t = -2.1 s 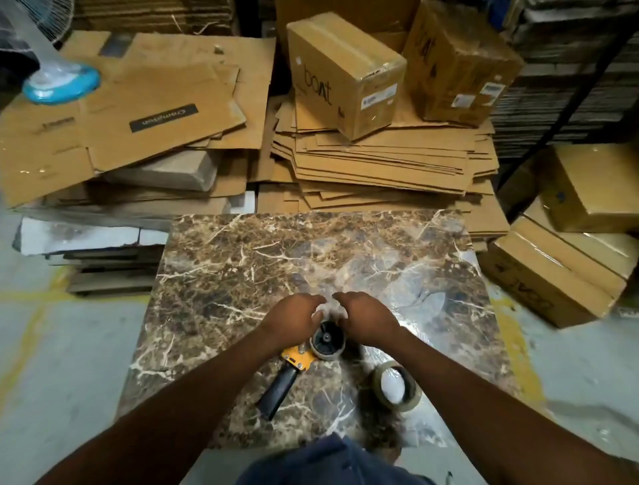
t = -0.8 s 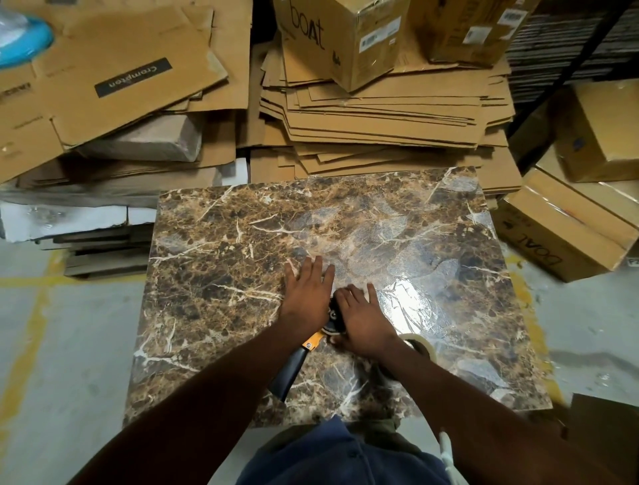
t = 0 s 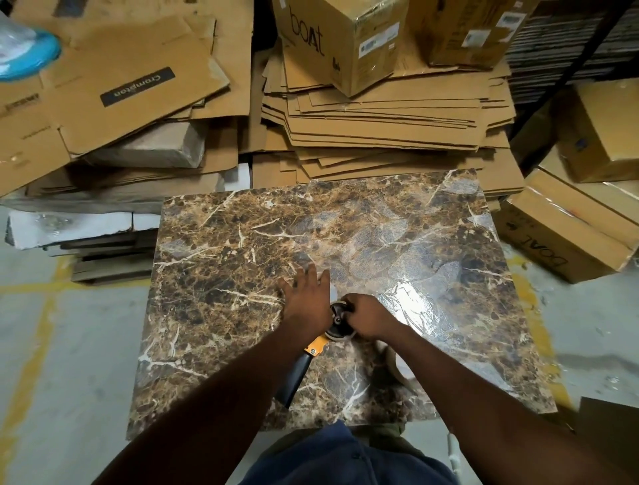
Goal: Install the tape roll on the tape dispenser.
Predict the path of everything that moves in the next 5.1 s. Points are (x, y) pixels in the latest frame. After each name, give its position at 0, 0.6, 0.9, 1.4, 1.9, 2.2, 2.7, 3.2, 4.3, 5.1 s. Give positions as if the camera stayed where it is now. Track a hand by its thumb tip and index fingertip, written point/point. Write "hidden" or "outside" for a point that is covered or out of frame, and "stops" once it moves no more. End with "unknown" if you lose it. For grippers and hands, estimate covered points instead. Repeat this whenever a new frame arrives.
empty cardboard tape core: (340, 320) (339, 321) (340, 321) (340, 323) (341, 324) (341, 324) hidden hidden (352, 297) (376, 291)
left hand: (329, 312)/(322, 268) (331, 310)/(325, 267) (330, 313)/(328, 277) (326, 319)/(322, 316) (331, 316)/(324, 309) (331, 316)/(324, 302) (335, 313)/(325, 303) (332, 316)/(324, 302) (347, 285)/(350, 265) (378, 285)/(376, 247)
right hand: (349, 315)/(346, 313) (336, 319)/(345, 300) (342, 309)/(347, 298) (337, 323)/(350, 319) (345, 318)/(352, 312) (350, 318)/(353, 295) (335, 325)/(338, 280) (334, 319)/(346, 270) (355, 284)/(353, 267) (379, 277)/(394, 252)

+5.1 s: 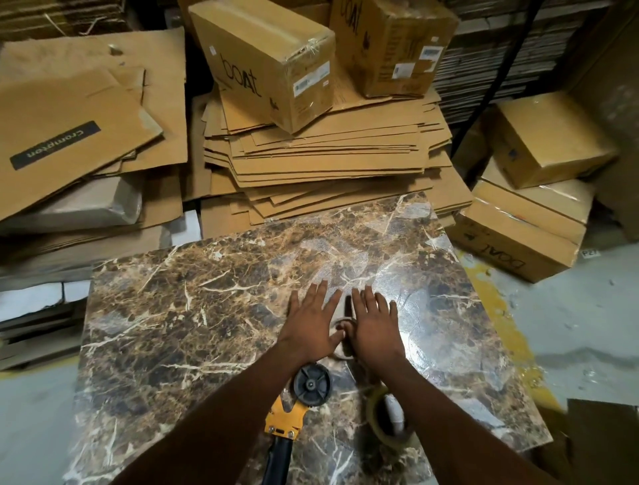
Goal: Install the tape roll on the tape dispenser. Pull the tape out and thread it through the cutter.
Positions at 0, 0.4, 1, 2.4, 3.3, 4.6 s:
roll of clear packing tape: (391, 416) (391, 416) (391, 416) (385, 412) (297, 382) (299, 371)
left hand: (346, 330)/(338, 287) (334, 321)/(318, 275) (337, 411)/(334, 368) (381, 438)/(385, 369) (304, 415)/(291, 338) (301, 403)/(281, 336)
right hand: (345, 320)/(357, 290) (336, 321)/(364, 279) (353, 410)/(358, 340) (405, 434)/(389, 373) (310, 400)/(297, 339) (309, 392)/(292, 335)

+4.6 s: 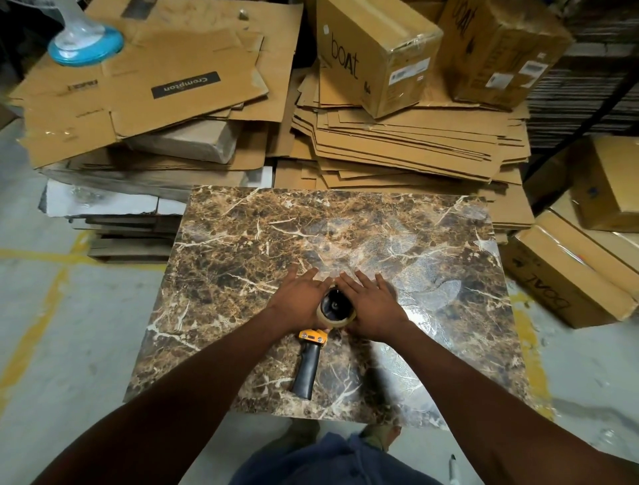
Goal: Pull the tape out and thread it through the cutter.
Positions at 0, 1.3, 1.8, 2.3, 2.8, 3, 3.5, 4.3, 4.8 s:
roll of clear packing tape: (336, 306) (335, 308) (335, 308) (335, 309) (336, 309) (336, 310) (334, 310) (327, 319) (327, 326)
left hand: (334, 327)/(330, 275) (327, 329)/(332, 277) (324, 325)/(335, 276) (322, 327)/(336, 278) (316, 324)/(319, 266) (299, 312)/(293, 299) (320, 321)/(312, 314) (303, 315)/(306, 314) (287, 318)/(285, 313)
right hand: (341, 323)/(339, 276) (333, 329)/(342, 281) (335, 323)/(346, 281) (332, 325)/(347, 282) (334, 327)/(357, 290) (340, 337)/(349, 289) (335, 331)/(341, 289) (304, 320)/(292, 289) (321, 333)/(295, 289)

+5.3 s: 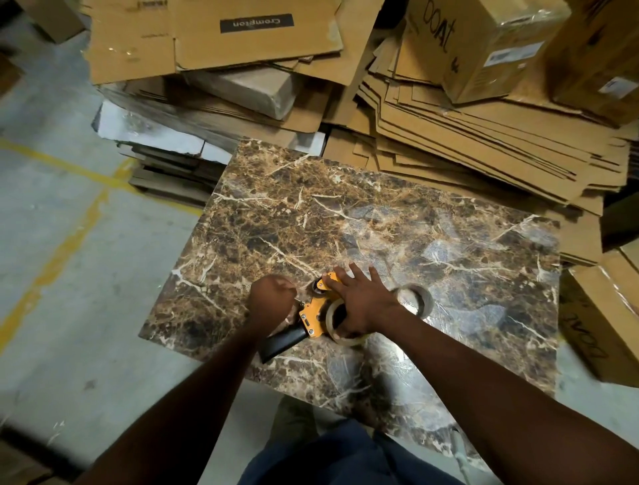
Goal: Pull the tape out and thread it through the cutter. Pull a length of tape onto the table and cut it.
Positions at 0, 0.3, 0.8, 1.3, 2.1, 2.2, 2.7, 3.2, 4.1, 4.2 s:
orange and black tape dispenser: (313, 317) (304, 313) (303, 307) (296, 297) (298, 298) (298, 298) (298, 299) (309, 309) (317, 315) (317, 314)
roll of clear packing tape: (344, 322) (336, 325) (333, 324) (317, 324) (317, 326) (317, 326) (317, 326) (336, 334) (339, 339) (338, 340)
left hand: (290, 294)/(290, 301) (293, 275)/(293, 275) (306, 263)/(306, 261) (317, 261)/(317, 258) (315, 267)/(311, 273) (316, 267)/(312, 271) (296, 260)/(302, 254) (309, 282)/(301, 279) (320, 303)/(326, 281) (321, 302)/(326, 282)
right hand: (338, 333)/(326, 274) (332, 326)/(325, 273) (333, 323)/(325, 273) (334, 295)/(328, 270) (335, 270)/(331, 275) (335, 270)/(331, 273) (336, 269)/(329, 275) (340, 275)/(336, 285) (347, 278)/(340, 281) (348, 278)/(339, 278)

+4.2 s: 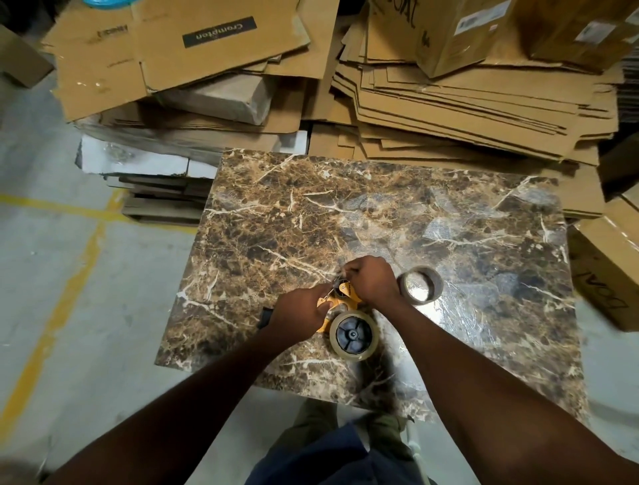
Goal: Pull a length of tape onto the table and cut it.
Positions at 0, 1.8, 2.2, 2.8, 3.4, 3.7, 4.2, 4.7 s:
orange and black tape dispenser: (327, 313) (329, 310) (334, 300) (342, 286) (354, 260) (345, 259) (341, 262) (340, 265)
roll of clear packing tape: (353, 335) (355, 339) (365, 322) (380, 297) (360, 237) (338, 235) (335, 239) (331, 241)
left hand: (330, 300)/(331, 279) (353, 282)/(337, 284) unknown

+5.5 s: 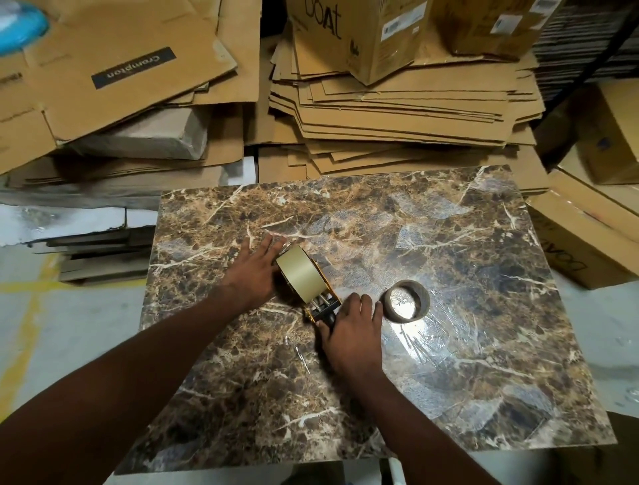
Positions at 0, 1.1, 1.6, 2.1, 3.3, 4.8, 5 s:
orange and black tape dispenser: (318, 299) (354, 348) (366, 366) (369, 366) (354, 352) (363, 296) (348, 292)
roll of clear packing tape: (301, 273) (336, 323) (348, 343) (349, 341) (335, 328) (358, 249) (343, 246)
left hand: (285, 280)/(290, 248) (309, 301)/(293, 250) (324, 310)/(308, 262) (319, 322)/(313, 272) (322, 320)/(297, 272) (338, 262)/(326, 236) (328, 251)/(317, 234)
right hand: (321, 323)/(349, 314) (362, 372)/(377, 363) (394, 404)/(401, 412) (386, 405)/(393, 393) (378, 373)/(381, 363) (394, 317)/(404, 296) (380, 308)/(384, 279)

